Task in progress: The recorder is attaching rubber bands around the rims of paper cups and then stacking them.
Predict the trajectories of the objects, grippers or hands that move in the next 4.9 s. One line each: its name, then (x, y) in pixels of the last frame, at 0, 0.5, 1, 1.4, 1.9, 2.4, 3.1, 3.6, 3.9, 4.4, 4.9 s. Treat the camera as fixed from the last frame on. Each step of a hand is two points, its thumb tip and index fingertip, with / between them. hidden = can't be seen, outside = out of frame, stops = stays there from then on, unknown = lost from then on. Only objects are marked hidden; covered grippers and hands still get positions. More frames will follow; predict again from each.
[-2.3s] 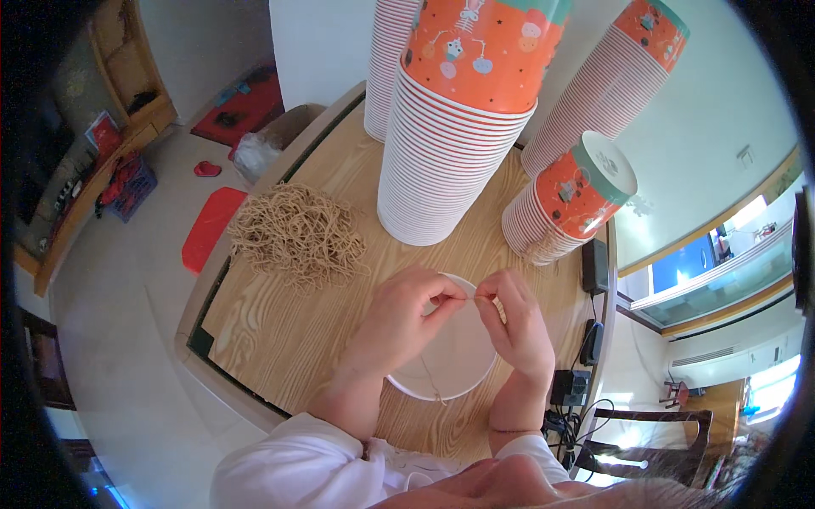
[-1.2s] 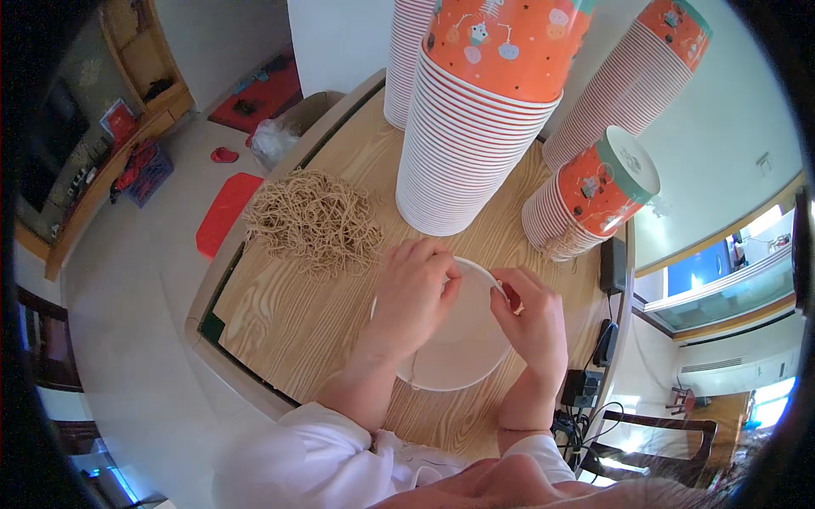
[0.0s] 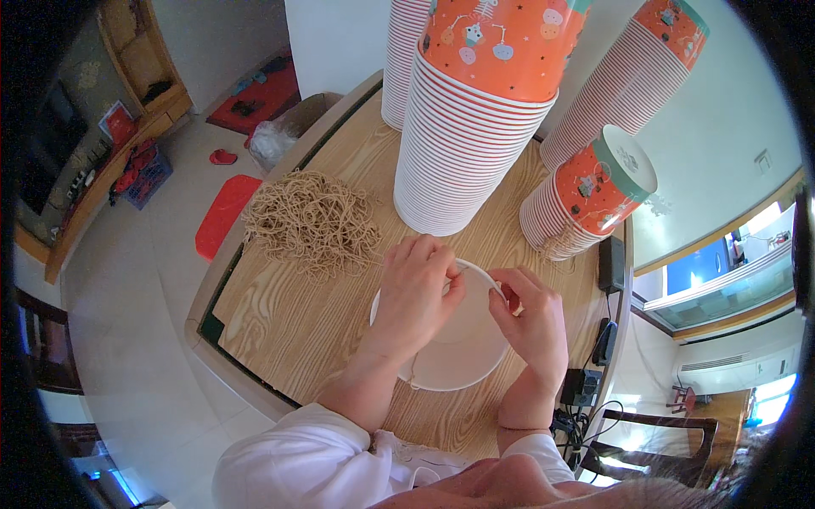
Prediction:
orange paper cup with white inside: (448, 331) (455, 334) (458, 334) (449, 337) (455, 367) (479, 377) (458, 375) (461, 374) (458, 367) stops
piece of tan twine: (415, 360) (413, 360) (410, 360) (408, 360) (431, 371) (462, 328) (458, 355) (458, 354) (452, 347) (455, 342) (457, 341)
left hand: (454, 279)/(447, 273) (477, 290)/(471, 285) (482, 295)/(480, 290) (467, 287)/(469, 280) (466, 306)/(461, 298) (462, 314)/(462, 303) (456, 312)/(471, 306) (464, 314)/(469, 307) (469, 295)/(470, 298) (461, 286)/(471, 285) (468, 285)/(471, 282)
right hand: (494, 295)/(494, 279) (503, 292)/(500, 276) (503, 297)/(502, 286) (498, 277)/(500, 273) (494, 293)/(495, 290) (484, 303)/(482, 299) (479, 300)/(476, 298) (474, 298)/(473, 294) (481, 300)/(481, 296) (483, 297)/(487, 292) (485, 296)/(489, 289)

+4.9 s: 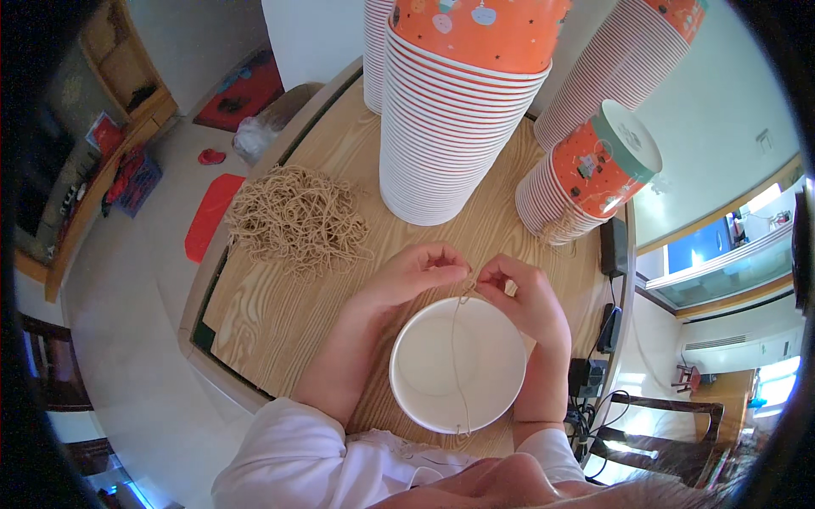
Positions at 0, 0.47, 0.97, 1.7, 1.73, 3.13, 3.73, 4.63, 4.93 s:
orange paper cup with white inside: (457, 364) (456, 364) (457, 365) (459, 364) (458, 364) (439, 394) (440, 395) (445, 392) (445, 389)
piece of tan twine: (453, 338) (456, 339) (455, 342) (448, 340) (447, 340) (441, 365) (464, 363) (460, 355) (461, 355)
left hand: (462, 279)/(466, 274) (467, 272)/(481, 272) (466, 288)/(469, 281) (459, 285)/(463, 285) (458, 285)/(462, 285) (432, 312)/(455, 286) (461, 334)/(466, 329) (467, 323)/(463, 316) (465, 316)/(464, 311)
right hand: (482, 289)/(486, 282) (483, 288)/(484, 284) (487, 292)/(490, 286) (485, 287)/(486, 277) (484, 286)/(486, 277) (450, 346)/(450, 334) (475, 331)/(477, 321) (491, 305)/(494, 297) (495, 303)/(497, 294)

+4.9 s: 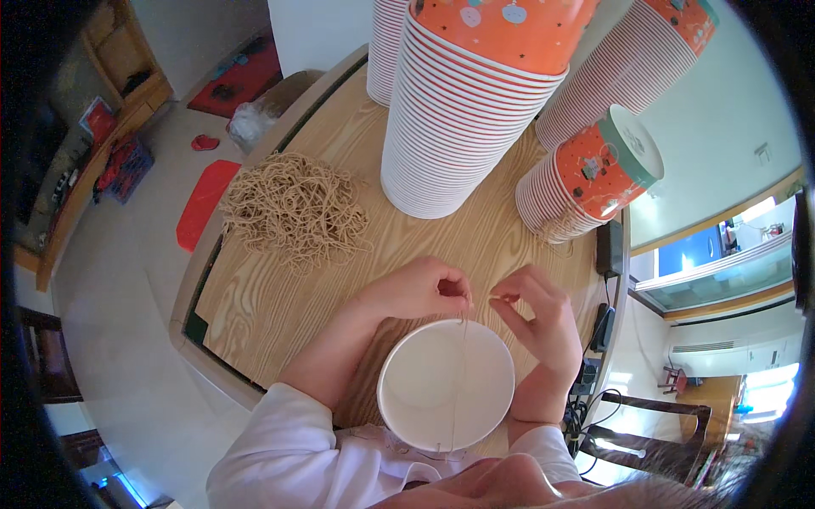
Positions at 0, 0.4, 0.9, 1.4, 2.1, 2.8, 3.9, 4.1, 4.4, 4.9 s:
orange paper cup with white inside: (446, 384) (447, 381) (449, 380) (448, 380) (447, 381) (452, 379) (457, 379) (456, 377) (461, 377) (465, 377)
piece of tan twine: (462, 350) (465, 352) (473, 348) (466, 345) (464, 351) (482, 344) (488, 341) (490, 343) (494, 343) (498, 344)
right hand: (498, 299)/(501, 290) (480, 310)/(480, 301) (489, 300)/(493, 290) (484, 303)/(487, 294) (473, 315)/(472, 305) (486, 302)/(487, 292) (491, 300)/(491, 289) stops

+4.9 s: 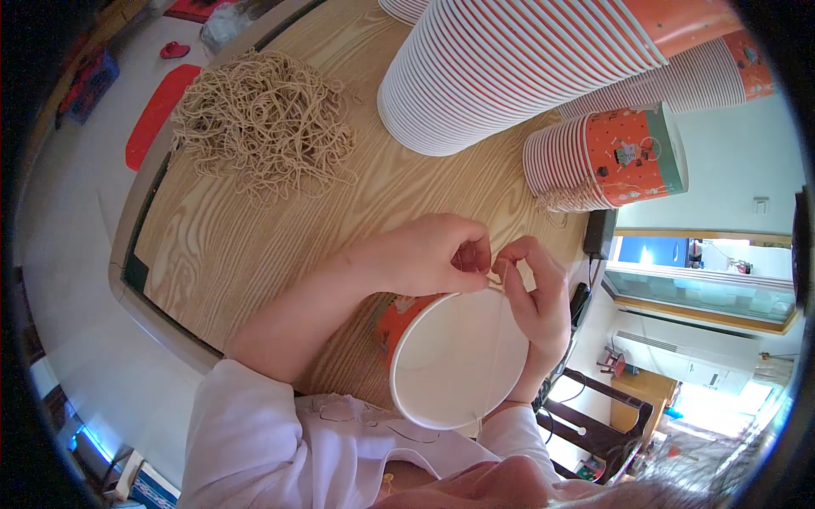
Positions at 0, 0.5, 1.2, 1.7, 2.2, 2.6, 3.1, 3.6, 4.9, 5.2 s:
orange paper cup with white inside: (456, 356) (456, 351) (456, 357) (460, 362) (467, 368) (446, 330) (460, 320) (438, 291) (698, 160) (659, 154)
piece of tan twine: (498, 323) (496, 316) (497, 315) (506, 309) (489, 354) (473, 328) (484, 364) (444, 360) hidden hidden
left hand: (483, 284)/(478, 271) (471, 265)/(470, 270) (450, 291)/(451, 287) (439, 308)/(441, 302) (420, 364)/(402, 322) (399, 307)/(387, 294) (425, 293)/(416, 279) (384, 270)/(379, 247) (666, 136)/(664, 104) (624, 142)/(622, 109)
right hand: (501, 267)/(504, 260) (502, 267)/(497, 260) (503, 275)/(499, 266) (510, 279)/(507, 269) (523, 302)/(524, 279) (494, 282)/(506, 264) (471, 275)/(489, 244) (509, 270)/(513, 245) (689, 205)/(719, 204) (664, 196)/(694, 187)

